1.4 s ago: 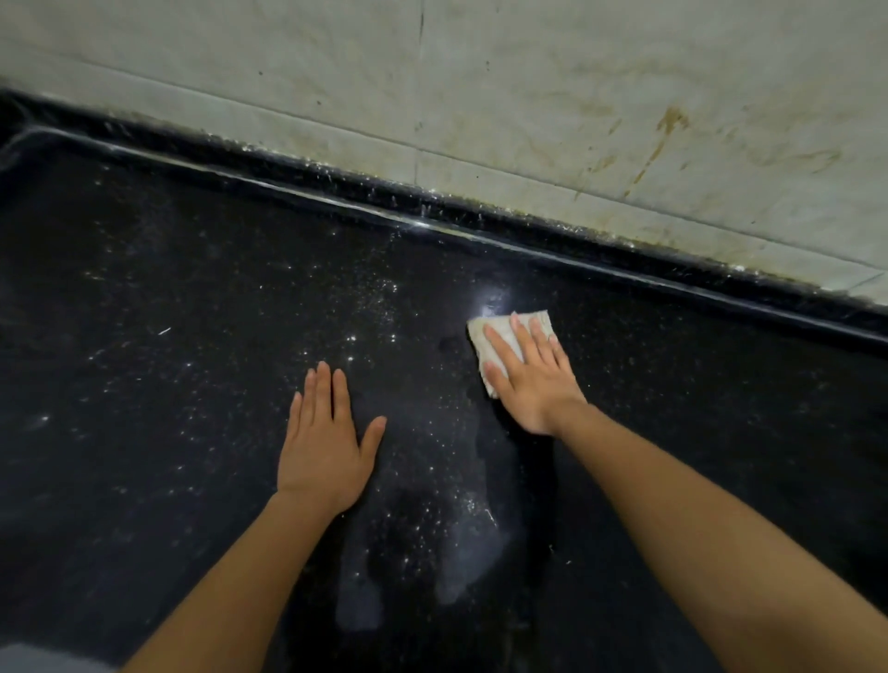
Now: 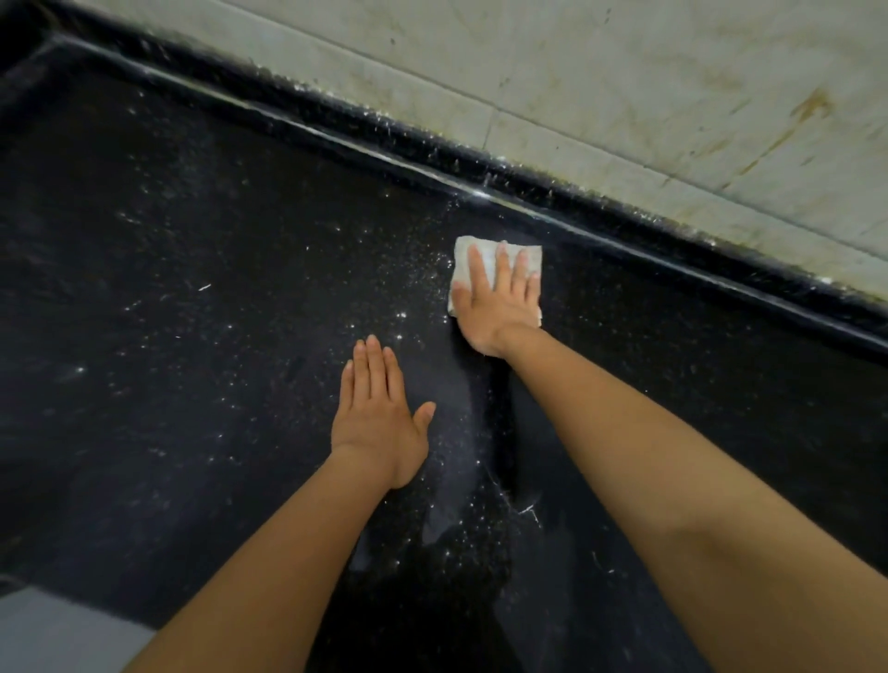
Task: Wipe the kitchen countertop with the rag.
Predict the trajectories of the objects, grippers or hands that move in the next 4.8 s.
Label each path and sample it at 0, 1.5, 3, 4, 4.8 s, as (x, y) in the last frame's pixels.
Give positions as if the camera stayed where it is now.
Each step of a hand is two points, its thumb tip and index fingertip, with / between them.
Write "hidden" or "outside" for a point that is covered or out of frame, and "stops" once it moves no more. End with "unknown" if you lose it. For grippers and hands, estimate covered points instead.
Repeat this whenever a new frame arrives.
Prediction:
white folded rag: (497, 279) (409, 219) (471, 345) (473, 385) outside
left hand: (428, 394)/(381, 342) (428, 391)/(378, 335) (428, 394)/(379, 339) (425, 413)/(384, 359) (427, 654)/(361, 596)
right hand: (459, 282)/(476, 246) (388, 236)/(386, 198) (457, 367)/(442, 322) (460, 405)/(447, 358) outside/(601, 659)

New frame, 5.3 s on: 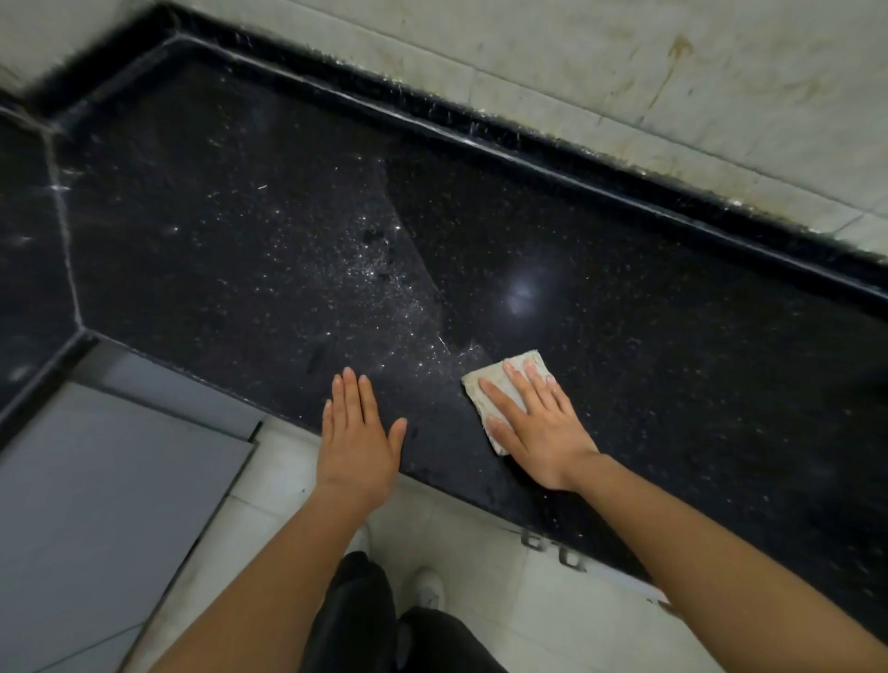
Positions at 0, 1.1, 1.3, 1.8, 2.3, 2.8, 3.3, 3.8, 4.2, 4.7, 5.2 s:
white folded rag: (509, 398) (572, 435) (609, 492) (487, 454) (437, 350) (435, 298) (366, 391) (316, 391) (457, 445) (279, 377) (363, 315)
left hand: (400, 413)/(355, 371) (400, 414)/(358, 373) (399, 416)/(357, 375) (399, 415)/(356, 373) (393, 417)/(357, 366) (372, 436)/(355, 402) (254, 368)/(237, 329) (234, 367)/(206, 327) stops
right hand: (492, 414)/(484, 371) (551, 449)/(549, 405) (586, 502)/(593, 451) (454, 466)/(463, 419) (414, 359)/(416, 323) (407, 304)/(418, 273) (327, 399)/(353, 357) (287, 408)/(295, 365) (423, 445)/(456, 406) (250, 397)/(253, 354) (352, 329)/(348, 296)

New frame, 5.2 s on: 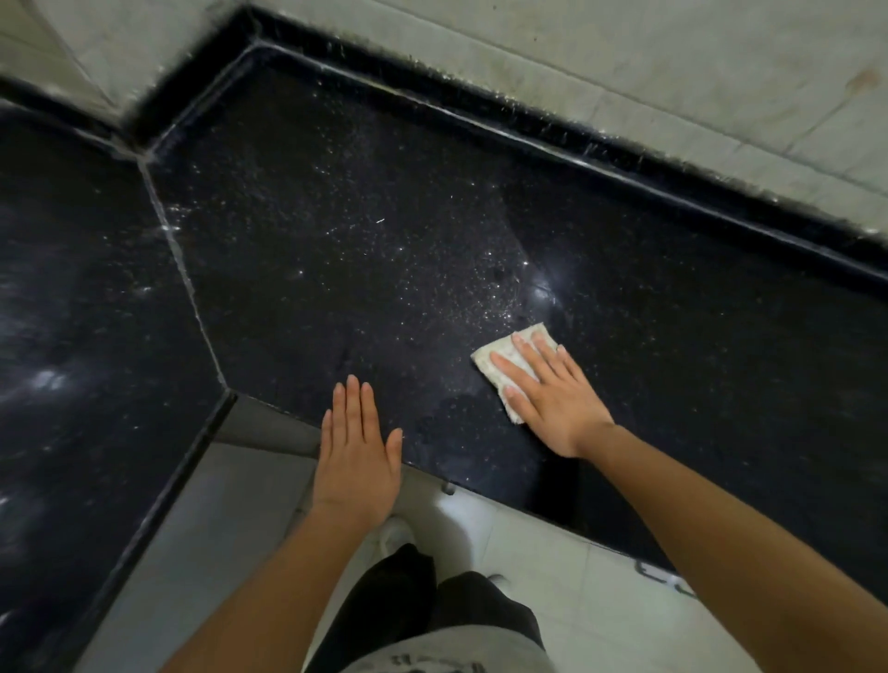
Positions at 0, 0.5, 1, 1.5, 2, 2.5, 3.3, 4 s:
white folded rag: (520, 369) (494, 360) (553, 366) (445, 412) (555, 313) (549, 260) (528, 235) (451, 329)
left hand: (394, 426)/(355, 389) (397, 425)/(359, 385) (392, 431)/(357, 384) (388, 431)/(356, 385) (446, 385)/(359, 338) (451, 376)/(358, 335) stops
right hand: (512, 385)/(499, 346) (464, 366)/(473, 328) (535, 375)/(535, 336) (431, 432)/(418, 390) (542, 320)/(538, 288) (523, 268)/(527, 239) (514, 244)/(505, 219) (442, 355)/(419, 324)

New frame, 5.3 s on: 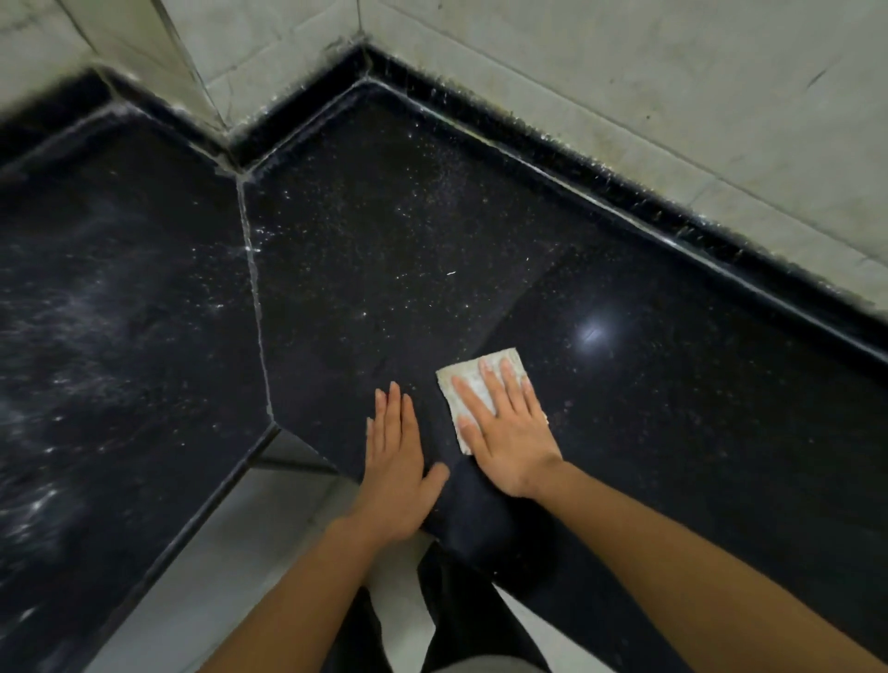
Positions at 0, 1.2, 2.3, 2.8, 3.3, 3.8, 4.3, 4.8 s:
white folded rag: (486, 397) (531, 560) (439, 362) (515, 279) (474, 355) (556, 222) (423, 322) (543, 243)
left hand: (441, 454)/(403, 386) (302, 421)/(285, 373) (360, 365)/(315, 327) (387, 356)/(327, 319) (388, 354)/(327, 319) (388, 352)/(325, 319) (389, 352)/(329, 319) (384, 349)/(321, 314)
right hand: (463, 414)/(463, 370) (493, 541)/(537, 510) (427, 376)/(419, 338) (498, 284)/(500, 257) (468, 371)/(456, 339) (531, 223)/(541, 202) (403, 342)/(393, 302) (518, 244)/(531, 221)

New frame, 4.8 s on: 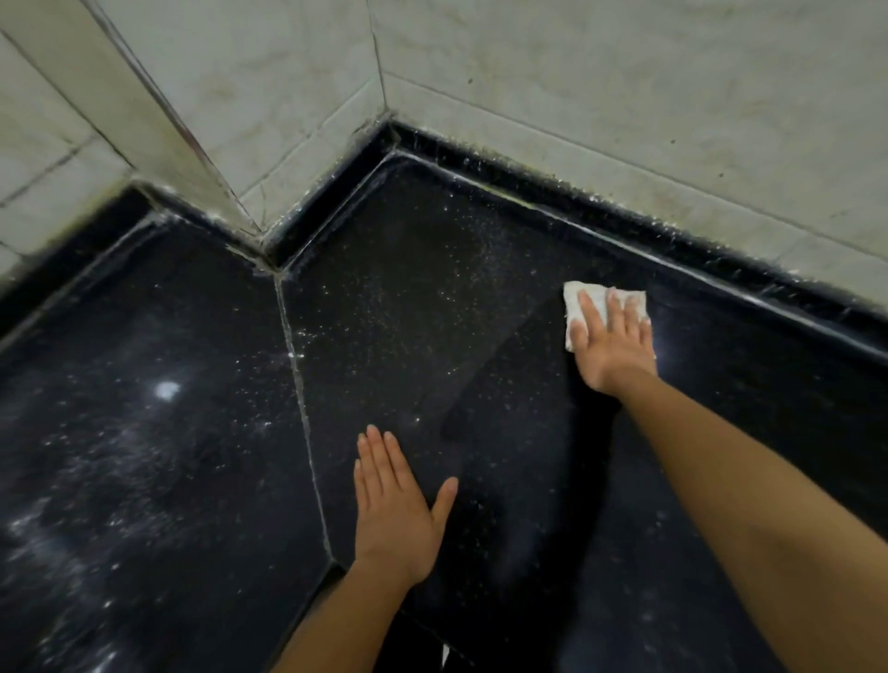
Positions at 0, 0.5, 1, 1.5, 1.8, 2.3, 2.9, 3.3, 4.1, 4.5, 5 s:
white folded rag: (606, 318) (448, 393) (738, 361) (614, 279) (489, 238) (559, 258) (453, 205) (412, 235) (386, 206) (468, 235) (460, 302)
left hand: (447, 475)/(374, 433) (444, 474)/(383, 451) (430, 336)/(383, 296) (420, 310)/(372, 273) (421, 304)/(372, 270) (419, 309)/(374, 271) (412, 304)/(368, 269) (412, 303)/(370, 269) (416, 308)/(370, 269) (415, 308)/(366, 269) (356, 364)/(310, 320)
right hand: (578, 322)/(588, 292) (433, 417)/(417, 378) (701, 357)/(722, 332) (582, 269)/(610, 249) (460, 236)/(474, 211) (533, 261)/(544, 235) (424, 206)/(440, 182) (397, 251)/(387, 226) (360, 215)/(361, 191) (444, 245)/(446, 220) (432, 313)/(434, 281)

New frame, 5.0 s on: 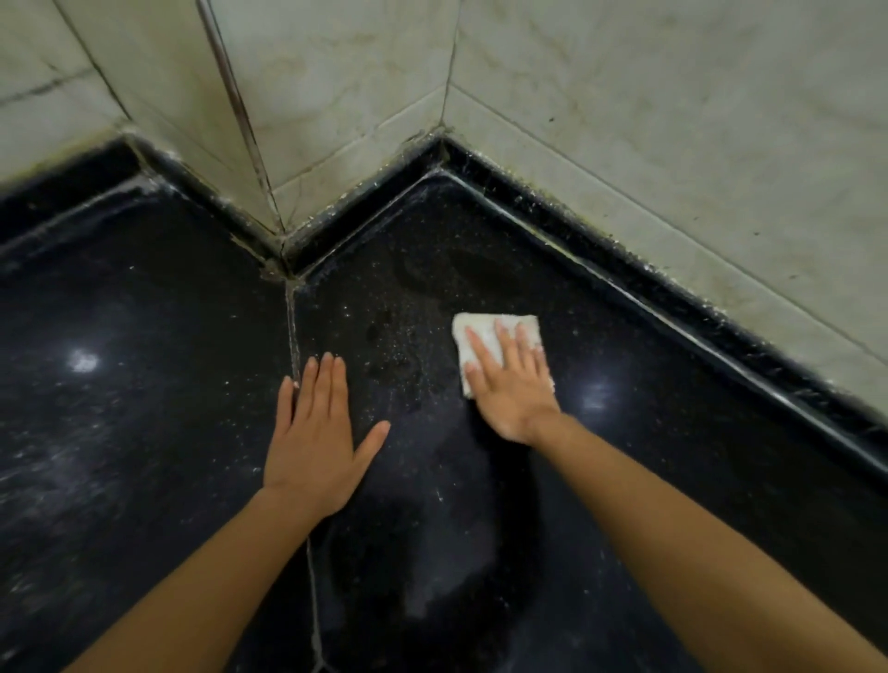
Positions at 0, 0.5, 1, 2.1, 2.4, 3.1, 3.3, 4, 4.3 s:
white folded rag: (499, 354) (576, 344) (435, 416) (401, 402) (403, 316) (352, 304) (335, 361) (341, 371) (348, 512)
left hand: (387, 416)/(332, 350) (388, 415)/(336, 355) (385, 417)/(339, 356) (314, 397)/(275, 338) (254, 370)/(219, 326) (253, 367)/(220, 328) (255, 370)/(223, 329) (260, 372)/(226, 334) (297, 428)/(269, 380)
right hand: (468, 361)/(471, 324) (552, 352)/(556, 317) (419, 447)/(397, 403) (394, 431)/(366, 399) (396, 334)/(378, 299) (319, 317)/(319, 279) (308, 388)/(296, 347) (317, 392)/(305, 349) (326, 551)/(301, 499)

